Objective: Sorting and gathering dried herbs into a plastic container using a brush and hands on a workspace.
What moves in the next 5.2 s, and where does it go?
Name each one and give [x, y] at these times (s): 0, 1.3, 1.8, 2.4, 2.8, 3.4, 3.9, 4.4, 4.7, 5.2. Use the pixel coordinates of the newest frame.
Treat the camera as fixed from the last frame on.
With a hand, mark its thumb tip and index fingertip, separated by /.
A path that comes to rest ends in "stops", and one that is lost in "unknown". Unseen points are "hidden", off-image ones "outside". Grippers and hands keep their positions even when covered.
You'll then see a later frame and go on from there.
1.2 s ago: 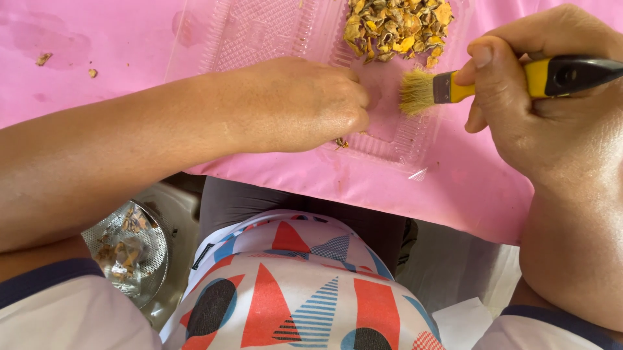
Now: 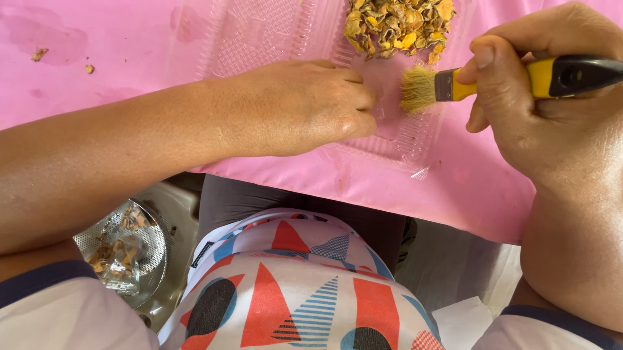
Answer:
yellow and black brush: [516, 81] [518, 82] [527, 84] [579, 41] [546, 77] [519, 90] outside outside outside outside
clear plastic clamshell container with dried herbs: [326, 53] [326, 53] [326, 53] [326, 53] [326, 53] [313, 102] [388, 101] [434, 21] [430, 14] [420, 11]
left hand: [347, 125]/[344, 134] [335, 130]/[330, 153] [387, 28]/[399, 13] outside/[416, 14] outside outside/[324, 9] [290, 86]/[332, 94] [316, 45]/[306, 50] [312, 31]/[321, 18] [305, 31]/[325, 19]
right hand: [485, 39]/[476, 59] [486, 31]/[480, 59] outside/[542, 73] outside [544, 14]/[532, 46] [504, 52]/[496, 66] outside outside outside outside

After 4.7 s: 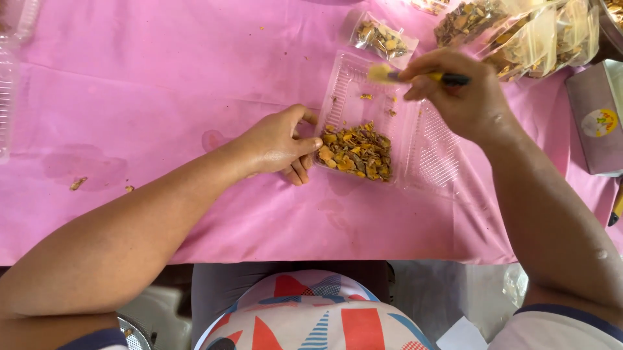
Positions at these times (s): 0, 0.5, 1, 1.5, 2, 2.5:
yellow and black brush: [419, 76] [424, 102] [433, 80] [384, 90] [404, 94] [414, 98]
right hand: [412, 80]/[408, 75] [417, 98]/[413, 83] [426, 85]/[424, 52] [381, 102]/[377, 67] [399, 99]/[388, 60] [408, 100]/[403, 69]

